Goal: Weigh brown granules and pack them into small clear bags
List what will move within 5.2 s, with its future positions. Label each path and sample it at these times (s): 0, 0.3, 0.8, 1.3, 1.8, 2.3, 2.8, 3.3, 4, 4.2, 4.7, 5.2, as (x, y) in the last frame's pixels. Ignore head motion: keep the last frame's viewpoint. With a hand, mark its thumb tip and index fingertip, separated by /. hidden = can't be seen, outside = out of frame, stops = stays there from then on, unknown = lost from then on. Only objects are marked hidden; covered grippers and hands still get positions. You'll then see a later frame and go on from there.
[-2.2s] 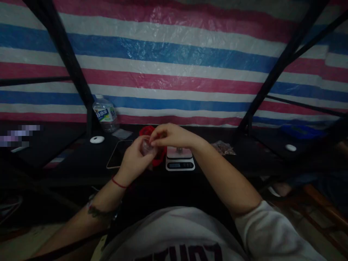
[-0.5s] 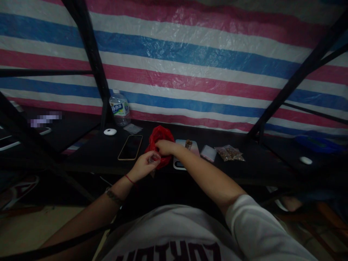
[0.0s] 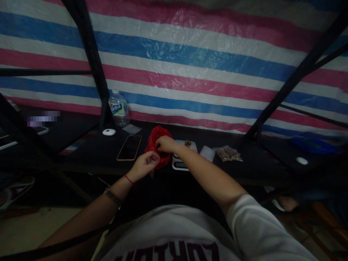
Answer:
small clear zip bag: (152, 163) (152, 163) (151, 164) (151, 163) (152, 163) (151, 163) (149, 160) (175, 141) (178, 145) (178, 148) (180, 148) (171, 140)
left hand: (159, 161)/(159, 160) (159, 161)/(158, 160) (159, 161)/(158, 160) (159, 162)/(158, 161) (158, 161)/(158, 160) (158, 161)/(157, 160) (156, 158)/(154, 157) (176, 146)/(176, 143) (179, 151)/(179, 149) (178, 156)/(179, 151) (179, 153)/(181, 151) (172, 145)/(171, 142)
right hand: (159, 150)/(155, 149) (175, 139)/(171, 138) (187, 140)/(184, 139) (186, 142)/(183, 140) (188, 139)/(185, 138) (163, 145)/(158, 144) (189, 141)/(185, 141) (190, 154)/(187, 154) (183, 152)/(182, 150) (182, 152)/(181, 151) (186, 153)/(184, 152) (186, 153)/(184, 152)

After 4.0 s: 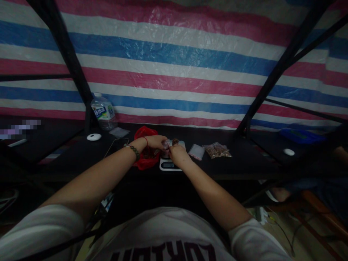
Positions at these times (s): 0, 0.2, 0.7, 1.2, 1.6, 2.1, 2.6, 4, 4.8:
small clear zip bag: (165, 146) (165, 149) (168, 149) (157, 141) (147, 146) (137, 137) (153, 144) (145, 143) (150, 148)
left hand: (166, 152)/(166, 150) (165, 157)/(166, 152) (167, 153)/(168, 151) (158, 146)/(158, 143) (146, 150)/(146, 150) (141, 139)/(139, 138) (157, 148)/(155, 144) (153, 145)/(149, 137) (158, 151)/(155, 145)
right hand: (171, 152)/(171, 151) (170, 152)/(170, 152) (174, 153)/(173, 152) (174, 153)/(173, 152) (173, 153)/(170, 153) (152, 143)/(149, 143) (171, 146)/(165, 141) (177, 140)/(179, 132) (175, 142)/(175, 137)

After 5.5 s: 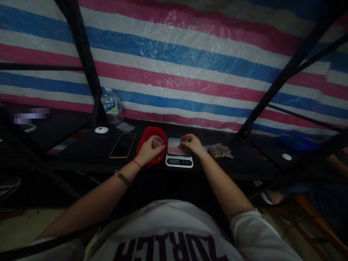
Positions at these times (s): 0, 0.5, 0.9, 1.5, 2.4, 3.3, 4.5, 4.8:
small clear zip bag: (157, 144) (156, 143) (151, 140) (150, 140) (155, 141) stops
small clear measuring cup: (183, 142) (183, 142) (183, 142) (183, 142) (176, 132) (158, 135) (157, 136) (162, 136)
left hand: (165, 146)/(161, 141) (164, 146)/(161, 141) (160, 142)/(156, 137) (157, 141)/(154, 136) (163, 144)/(158, 136) stops
right hand: (182, 143)/(184, 138) (180, 146)/(180, 147) (168, 143)/(166, 143) (192, 131)/(188, 128) (172, 137)/(172, 127) (160, 139)/(151, 130) (162, 138)/(153, 130) (164, 142)/(158, 129)

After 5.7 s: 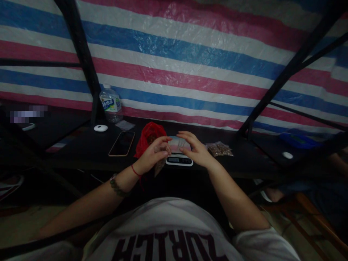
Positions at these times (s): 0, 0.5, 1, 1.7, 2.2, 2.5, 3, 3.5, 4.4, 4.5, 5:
small clear zip bag: (160, 161) (169, 177) (180, 151) (177, 156) (177, 154) (178, 155) (176, 157) (176, 158) (175, 159) (175, 158) (177, 153)
left hand: (169, 152)/(172, 140) (176, 176)/(184, 162) (177, 160)/(177, 145) (174, 151)/(172, 150) (171, 148)/(169, 147) (172, 150)/(171, 149) (172, 152)/(171, 151) (172, 153)/(171, 153) (172, 156)/(173, 156) (173, 154)/(173, 154) (170, 149)/(169, 149)
right hand: (182, 149)/(177, 136) (180, 177)/(179, 176) (186, 145)/(186, 145) (180, 149)/(182, 149) (182, 147)/(183, 148) (181, 148)/(183, 149) (179, 151)/(179, 152) (177, 154)/(177, 155) (175, 156)/(176, 157) (177, 154)/(178, 155) (183, 147)/(183, 147)

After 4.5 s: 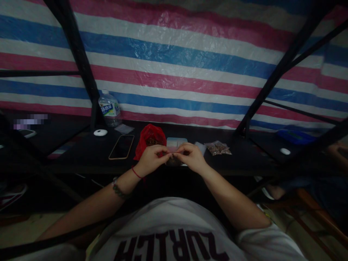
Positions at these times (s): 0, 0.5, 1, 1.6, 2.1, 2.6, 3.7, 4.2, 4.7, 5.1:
small clear zip bag: (173, 158) (175, 154) (208, 129) (211, 135) (213, 139) stops
small clear measuring cup: (179, 143) (179, 143) (179, 143) (179, 143) (179, 143) (179, 143) (163, 141) (155, 143) stops
left hand: (170, 155)/(171, 155) (168, 149)/(167, 149) (158, 139)/(158, 136) (151, 146)/(155, 146) (164, 149)/(157, 142) unknown
right hand: (174, 154)/(176, 156) (180, 147)/(180, 148) (210, 130)/(211, 127) (205, 136)/(204, 133) (195, 141)/(194, 138) (195, 142)/(193, 139) (159, 147)/(160, 138) (150, 148)/(154, 143) stops

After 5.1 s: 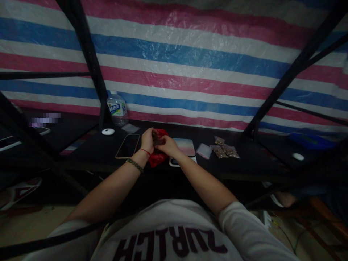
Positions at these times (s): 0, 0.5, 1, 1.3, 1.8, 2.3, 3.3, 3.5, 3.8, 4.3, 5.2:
small clear measuring cup: (160, 142) (160, 141) (159, 140) (159, 140) (161, 139) (161, 138) (162, 137) (162, 137) (163, 136) (162, 136) (167, 136)
right hand: (155, 147)/(159, 143) (154, 145)/(157, 141) (154, 145)/(155, 139) (154, 144)/(154, 139) (158, 143)/(157, 136) (159, 142)/(158, 135) (160, 140)/(160, 133) (160, 140)/(161, 132) (160, 138)/(161, 130) (161, 137)/(159, 132) (164, 140)/(163, 133)

